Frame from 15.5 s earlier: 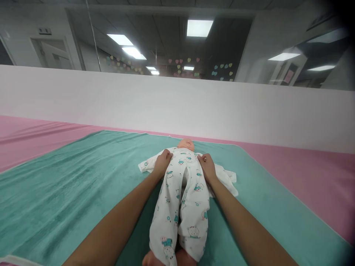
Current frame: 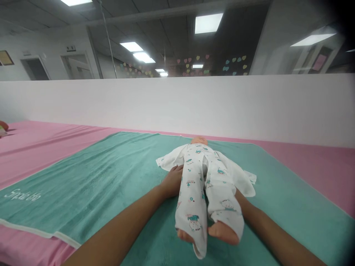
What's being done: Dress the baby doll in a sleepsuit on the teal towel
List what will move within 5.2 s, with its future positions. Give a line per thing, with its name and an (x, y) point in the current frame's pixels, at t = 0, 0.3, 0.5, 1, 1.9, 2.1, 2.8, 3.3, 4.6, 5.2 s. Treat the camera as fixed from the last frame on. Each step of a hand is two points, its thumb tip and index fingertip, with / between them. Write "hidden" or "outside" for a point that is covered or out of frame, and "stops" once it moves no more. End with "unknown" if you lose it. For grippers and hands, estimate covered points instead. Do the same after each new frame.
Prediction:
white printed sleepsuit pants: (205, 191) (204, 196) (207, 199) stops
white printed sleepsuit top: (203, 155) (203, 155) (203, 155) (203, 161) (212, 166) (207, 164) (203, 169) stops
right hand: (216, 191)/(211, 181) (216, 199)/(209, 182) (219, 186)/(216, 183) (241, 176)/(249, 183) (254, 166)/(240, 164) (240, 156)/(230, 154) (205, 144)/(207, 149) (206, 144)/(205, 149) (205, 145)/(206, 149) (200, 145)/(201, 143)

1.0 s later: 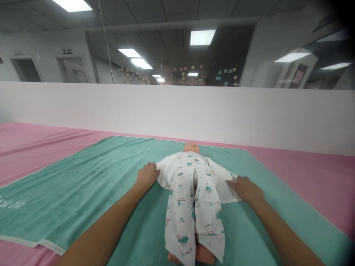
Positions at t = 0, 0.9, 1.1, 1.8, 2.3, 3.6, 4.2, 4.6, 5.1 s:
white printed sleepsuit top: (194, 166) (201, 170) (197, 168) (193, 173) stops
left hand: (158, 169)/(155, 170) (186, 151)/(187, 154) (189, 156)/(193, 151) (187, 154)/(191, 151) (190, 153)/(192, 155) (190, 151)/(191, 150) (192, 147)/(190, 149) (189, 150)/(189, 148) (189, 153)/(191, 149)
right hand: (229, 179)/(236, 186) (238, 170)/(227, 168) (226, 161)/(218, 159) (195, 149)/(198, 154) (197, 149)/(196, 154) (196, 150)/(197, 154) (192, 150)/(192, 149) (193, 151)/(192, 149) (194, 151)/(192, 150)

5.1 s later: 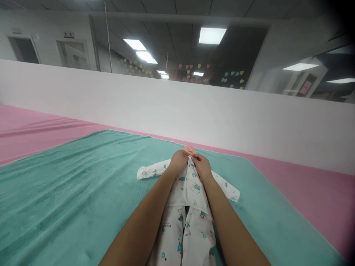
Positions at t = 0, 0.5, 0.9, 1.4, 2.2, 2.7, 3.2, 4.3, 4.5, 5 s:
left hand: (187, 159)/(190, 155) (188, 159)/(190, 156) (187, 158)/(190, 153) (188, 160)/(190, 153) (188, 157)/(190, 155) (187, 160)/(190, 160) (184, 170)/(189, 169) (189, 171)/(193, 170) (190, 171)/(191, 172) (190, 171)/(190, 173)
right hand: (193, 158)/(190, 156) (193, 158)/(193, 156) (193, 157)/(193, 158) (193, 156)/(193, 159) (193, 155)/(191, 156) (192, 166)/(191, 166) (185, 175)/(190, 176) (193, 172)/(192, 175) stops

